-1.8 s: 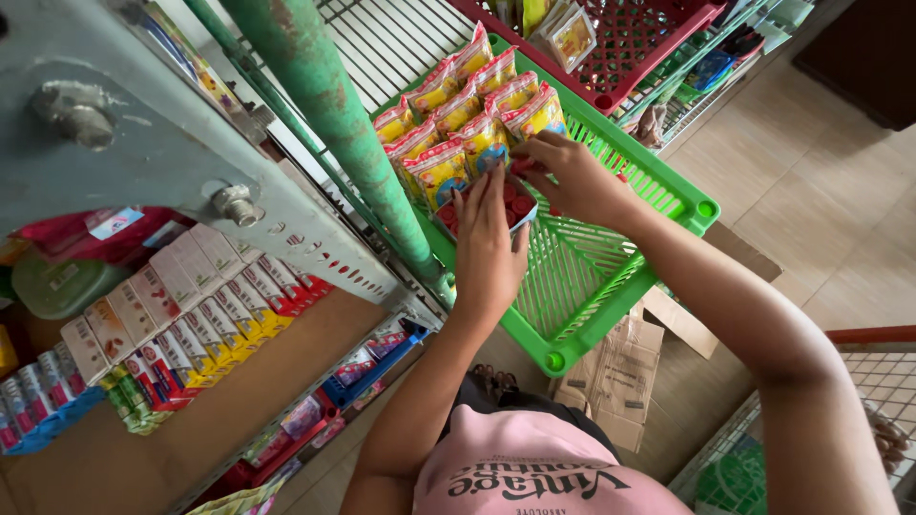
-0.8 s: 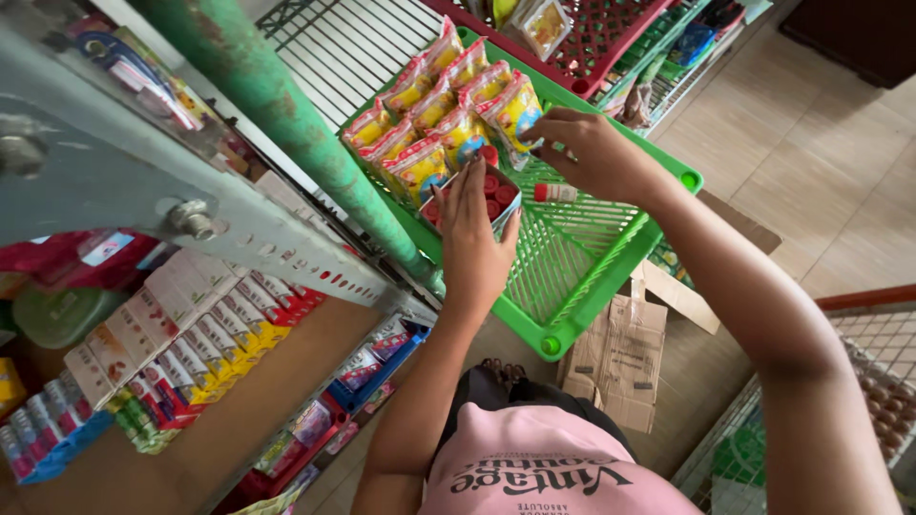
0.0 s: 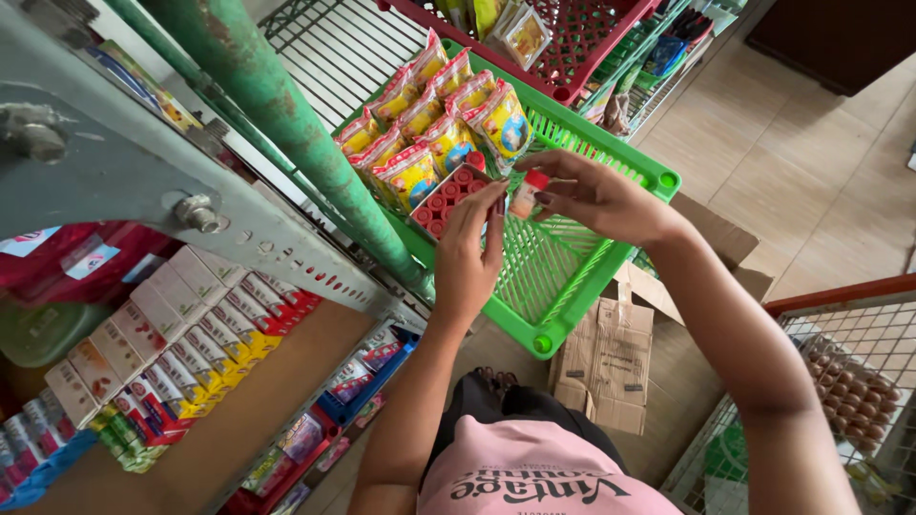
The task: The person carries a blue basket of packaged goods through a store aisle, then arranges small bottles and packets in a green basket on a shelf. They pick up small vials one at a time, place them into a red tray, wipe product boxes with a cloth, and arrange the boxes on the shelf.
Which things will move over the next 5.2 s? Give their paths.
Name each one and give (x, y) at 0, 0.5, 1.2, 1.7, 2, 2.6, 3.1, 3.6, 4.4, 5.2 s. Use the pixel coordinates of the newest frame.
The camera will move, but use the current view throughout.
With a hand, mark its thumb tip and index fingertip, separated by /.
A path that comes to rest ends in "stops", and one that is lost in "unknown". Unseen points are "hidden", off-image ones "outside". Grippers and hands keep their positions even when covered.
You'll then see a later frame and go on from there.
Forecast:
small red-capped vial: (528, 193) (530, 188) (505, 171) (495, 169) stops
small red-capped vial: (586, 167) (586, 167) (586, 167) (586, 167) (586, 174) (586, 186) (559, 179) (539, 175) (518, 181) (409, 115)
left hand: (499, 211)/(501, 183) (514, 217)/(497, 177) (507, 211)/(470, 161) (507, 211)/(473, 162) (507, 211)/(474, 162) (507, 213)/(482, 166) stops
right hand: (546, 202)/(524, 158) (542, 196)/(531, 161) (489, 174)/(479, 152) (478, 177)/(467, 139) (489, 176)/(475, 132) (568, 194)/(556, 166) (565, 190)/(556, 163) (552, 182)/(535, 160) (506, 188)/(491, 150) (616, 204)/(625, 168)

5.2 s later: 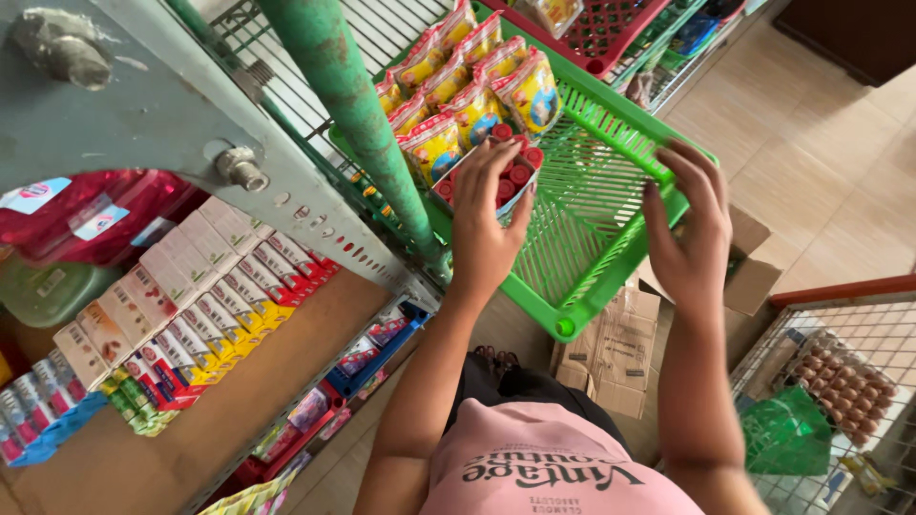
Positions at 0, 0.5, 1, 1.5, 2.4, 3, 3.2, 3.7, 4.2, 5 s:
green plastic basket: (561, 183) (553, 183) (498, 123) (450, 95) (449, 111) (426, 109) (427, 105) (422, 90) (416, 96) (416, 96)
left hand: (529, 187)/(512, 143) (542, 185)/(519, 137) (529, 234)/(505, 185) (497, 254)/(472, 198) (496, 252)/(469, 203) (510, 253)/(478, 204) (520, 261)/(491, 205) (519, 265)/(497, 209) (521, 267)/(501, 214) (609, 196)/(614, 142)
right hand: (648, 186)/(661, 148) (619, 292)/(619, 246) (547, 229)/(543, 194) (474, 185)/(475, 144) (470, 189)/(474, 145) (477, 194)/(480, 150) (473, 194)/(480, 142) (475, 194)/(495, 135) (486, 190)/(503, 131) (629, 154)/(674, 127)

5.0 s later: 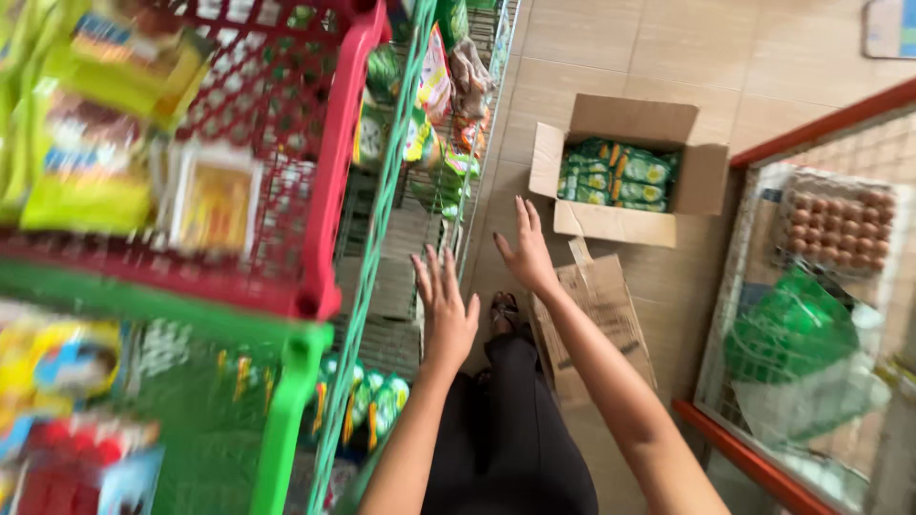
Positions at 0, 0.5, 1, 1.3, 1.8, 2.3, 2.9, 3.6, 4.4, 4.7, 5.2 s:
beige checked cloth: (471, 79) (471, 79) (528, 133) (539, 207) (541, 226) (540, 94) outside outside outside outside outside
left hand: (482, 285)/(447, 229) (487, 194)/(463, 134) (508, 257)/(484, 208) (519, 261)/(494, 198) (500, 249)/(489, 189) (510, 107)/(500, 19) outside outside outside outside outside
right hand: (476, 219)/(510, 159) (447, 114)/(447, 57) (517, 126)/(519, 101) (602, 204)/(587, 196) (601, 243)/(596, 229) (544, 101)/(541, 37) outside outside outside outside outside

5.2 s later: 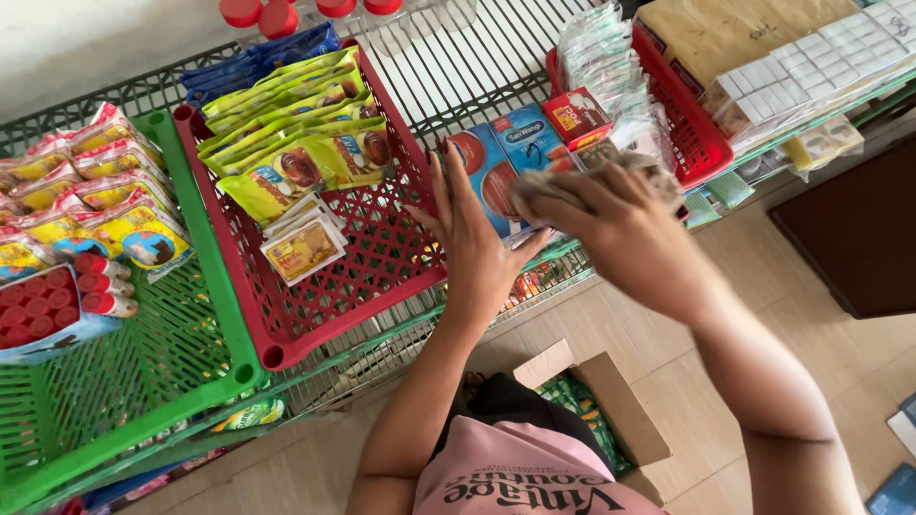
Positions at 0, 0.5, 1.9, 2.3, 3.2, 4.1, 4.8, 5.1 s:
beige checked cloth: (594, 186) (557, 170) (513, 208) (434, 186) (511, 256) (711, 243) (619, 254) (585, 207)
blue SariWangi tea box: (490, 179) (490, 179) (463, 240) (406, 248) (334, 229) (391, 237) stops
blue SariWangi tea box: (537, 147) (537, 147) (537, 147) (537, 147) (537, 147) (543, 170) (532, 233) (532, 250)
left hand: (550, 235)/(449, 155) (552, 232)/(453, 148) (497, 317)/(428, 217) (446, 311)/(367, 241) (387, 268)/(295, 199) (559, 233)/(514, 101) (525, 310)/(484, 179) (518, 326)/(485, 206)
right hand: (581, 219)/(534, 196) (544, 207)/(511, 173) (537, 262)/(506, 234) (445, 209)/(424, 174) (517, 259)/(501, 231) (725, 236)/(750, 212) (610, 264)/(610, 245) (588, 231)/(573, 202)

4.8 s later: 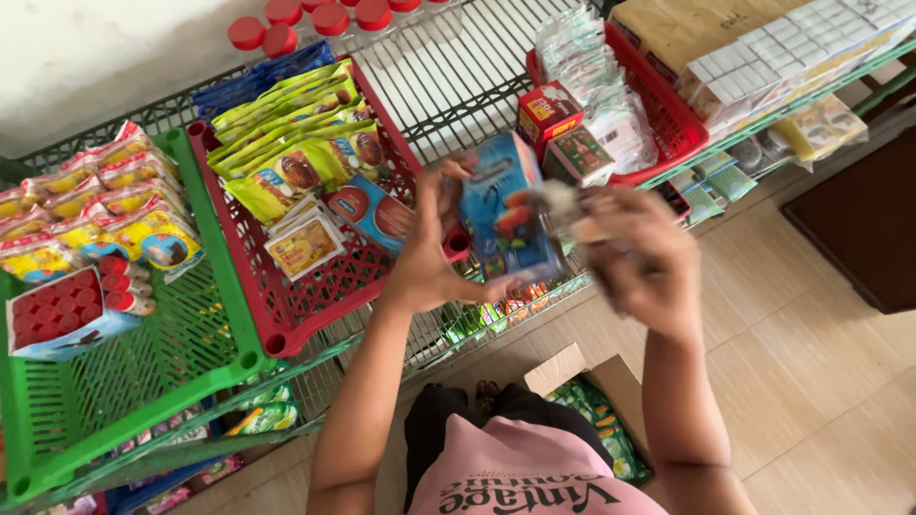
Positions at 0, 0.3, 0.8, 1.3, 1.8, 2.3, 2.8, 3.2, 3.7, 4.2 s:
beige checked cloth: (594, 229) (558, 185) (584, 246) (629, 232) (514, 169) (502, 163) (487, 163) (538, 212) (732, 186) (646, 125)
blue SariWangi tea box: (508, 212) (510, 229) (411, 186) (368, 189) stops
left hand: (507, 287)/(463, 165) (503, 304)/(465, 190) (436, 249)/(358, 160) (430, 244)/(344, 138) (504, 246)/(427, 166) (505, 244)/(428, 180) (505, 240)/(421, 182) (503, 247)/(428, 181) (592, 225)/(598, 164) (579, 241)/(555, 159)
right hand: (587, 241)/(583, 219) (564, 209)/(545, 180) (588, 247)/(584, 224) (628, 217)/(634, 195) (462, 193)/(434, 169) (451, 184)/(425, 162) (474, 175)/(447, 149) (542, 246)/(526, 215) (740, 176)/(765, 150) (628, 138)/(641, 91)

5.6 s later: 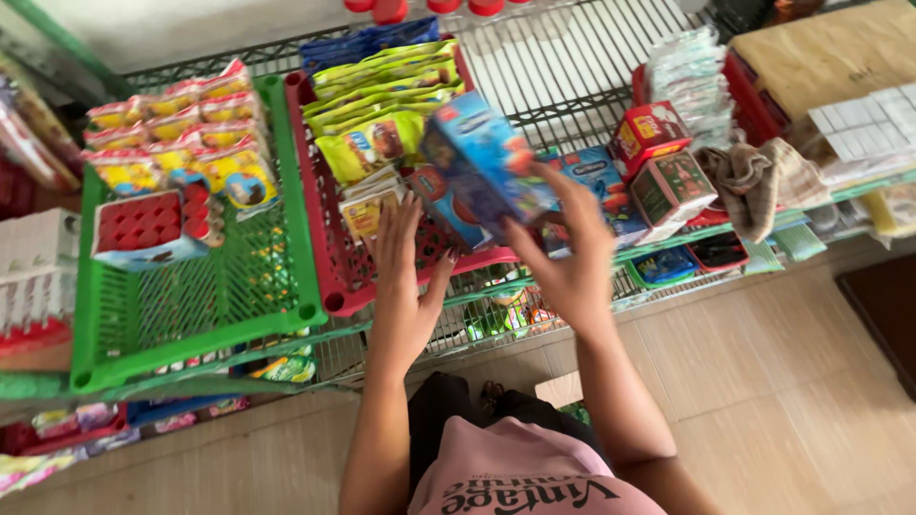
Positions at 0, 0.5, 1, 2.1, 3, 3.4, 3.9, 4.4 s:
blue SariWangi tea box: (448, 207) (448, 207) (448, 207) (453, 196) (483, 202) (545, 184) (562, 188) (565, 188)
blue SariWangi tea box: (487, 160) (608, 177) (618, 174) stops
left hand: (452, 254)/(419, 200) (556, 279)/(553, 217) (562, 282)/(556, 225) (396, 245)/(355, 201) (478, 222)/(420, 170) (542, 197)/(499, 151) (562, 212)/(523, 168) (566, 255)/(560, 200)
right hand: (512, 227)/(538, 168) (595, 240)/(623, 204) (606, 230)/(636, 197) (457, 225)/(465, 182) (535, 305)/(574, 249) (631, 290)/(661, 256) (653, 283)/(665, 256) (637, 258)/(672, 224)

